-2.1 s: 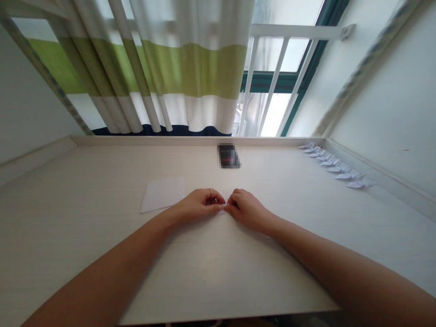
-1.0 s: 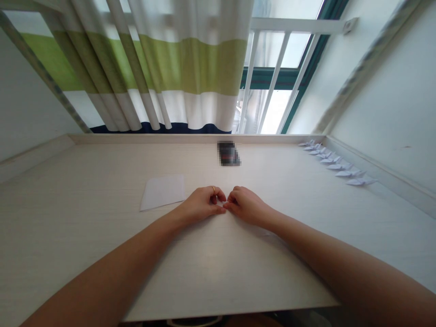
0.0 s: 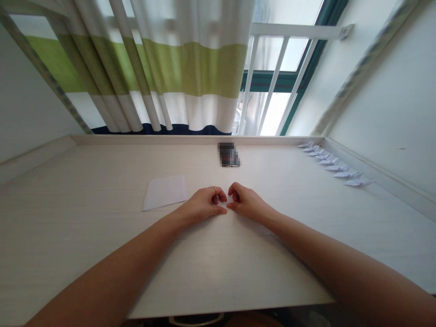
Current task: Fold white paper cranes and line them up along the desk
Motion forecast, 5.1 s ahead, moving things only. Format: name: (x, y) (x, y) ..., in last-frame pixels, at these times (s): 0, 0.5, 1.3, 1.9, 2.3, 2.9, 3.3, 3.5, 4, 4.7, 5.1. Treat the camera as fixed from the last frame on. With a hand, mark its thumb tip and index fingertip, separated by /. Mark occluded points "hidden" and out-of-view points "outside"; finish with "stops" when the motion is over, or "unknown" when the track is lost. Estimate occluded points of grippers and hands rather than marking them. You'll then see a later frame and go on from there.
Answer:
left hand: (227, 211)/(226, 202) (225, 211)/(227, 202) (221, 212)/(228, 201) (228, 211)/(227, 202) (225, 212)/(226, 202) (222, 206)/(227, 202) (217, 196)/(222, 197) (218, 192)/(220, 188) (228, 206)/(232, 207) (223, 200)/(229, 204) (224, 204)/(228, 205)
right hand: (229, 205)/(229, 197) (230, 206)/(229, 201) (226, 207)/(229, 202) (233, 203)/(230, 203) (238, 204)/(230, 202) (232, 204)/(229, 207) (231, 219)/(236, 220) (231, 211)/(238, 215) (237, 196)/(232, 199) (235, 211)/(231, 208) (235, 212)/(231, 211)

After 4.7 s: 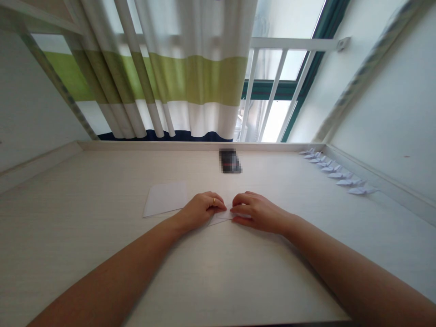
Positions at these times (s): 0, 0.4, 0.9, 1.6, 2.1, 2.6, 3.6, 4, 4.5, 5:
left hand: (223, 207)/(229, 211) (224, 211)/(228, 213) (224, 211)/(228, 213) (225, 210)/(229, 212) (223, 211)/(231, 212) stops
right hand: (236, 218)/(231, 216) (236, 220)/(232, 218) (238, 222)/(230, 217) (235, 222)/(233, 223) (236, 216)/(229, 219) (230, 212)/(229, 217) stops

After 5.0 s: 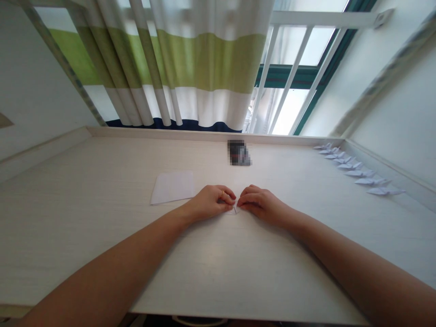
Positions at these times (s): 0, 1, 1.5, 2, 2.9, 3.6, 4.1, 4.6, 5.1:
right hand: (240, 204)/(237, 209) (239, 206)/(234, 210) (238, 207)/(234, 210) (241, 207)/(239, 202) (242, 204)/(240, 202) (247, 204)/(246, 206) stops

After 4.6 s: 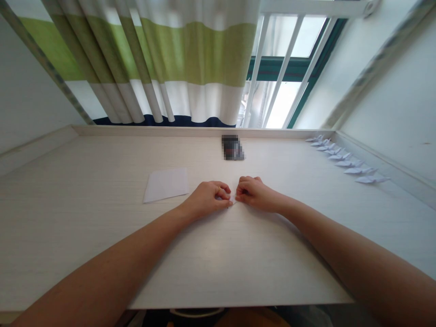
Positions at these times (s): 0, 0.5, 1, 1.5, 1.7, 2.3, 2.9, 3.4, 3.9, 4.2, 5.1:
left hand: (232, 202)/(232, 204) (232, 203)/(232, 205) (232, 204)/(232, 205) (234, 204)/(232, 205) (234, 204)/(232, 206) (233, 205)/(232, 205) (234, 203)/(233, 205) (233, 205)/(232, 205) (231, 210)/(232, 207) (233, 212)/(232, 208) (234, 207)/(236, 207)

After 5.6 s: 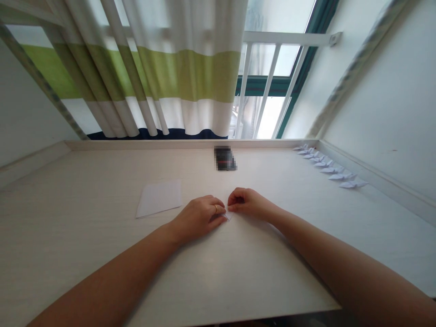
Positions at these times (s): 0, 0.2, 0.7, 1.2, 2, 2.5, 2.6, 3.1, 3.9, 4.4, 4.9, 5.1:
partly folded white paper crane: (228, 214) (227, 214) (225, 213) (227, 212) (229, 211) (221, 215) (223, 213) (225, 211) (225, 221) (224, 223) (224, 223) (225, 226)
left hand: (227, 218)/(229, 215) (226, 219)/(229, 217) (230, 224)/(233, 219) (232, 222)/(233, 217) (224, 225)/(229, 222) (218, 209)/(220, 209) (220, 211)/(221, 207) (222, 216)/(225, 202) (221, 216)/(223, 213) (218, 215)/(220, 219) (217, 218)/(224, 221) (216, 224)/(224, 227)
right hand: (230, 208)/(230, 206) (230, 208)/(230, 207) (228, 207)/(231, 206) (229, 207)/(231, 206) (239, 204)/(231, 205) (232, 230)/(232, 239) (230, 223)/(228, 232) (229, 215)/(229, 204) (232, 214)/(225, 210) (229, 215)/(228, 218) (236, 220)/(223, 224) (236, 222)/(227, 230)

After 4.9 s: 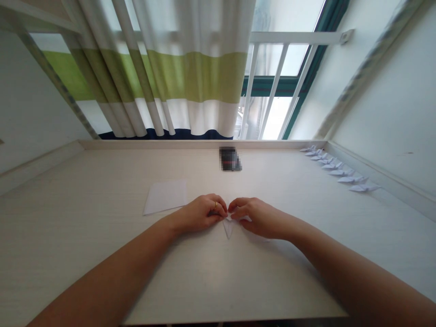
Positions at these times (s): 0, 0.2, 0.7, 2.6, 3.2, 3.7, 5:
partly folded white paper crane: (229, 223) (230, 226) (230, 228) (230, 223) (231, 214) (224, 209) (225, 209)
left hand: (222, 218)/(229, 221) (221, 224)/(228, 227) (223, 223)/(226, 228) (222, 223)/(225, 225) (226, 213)/(228, 204) (229, 218)/(225, 195) (226, 211)/(222, 203)
right hand: (241, 220)/(228, 224) (241, 223)/(232, 231) (239, 223)/(227, 226) (241, 225)/(235, 226) (232, 203)/(231, 208) (228, 204)/(233, 204) (231, 212)/(231, 208)

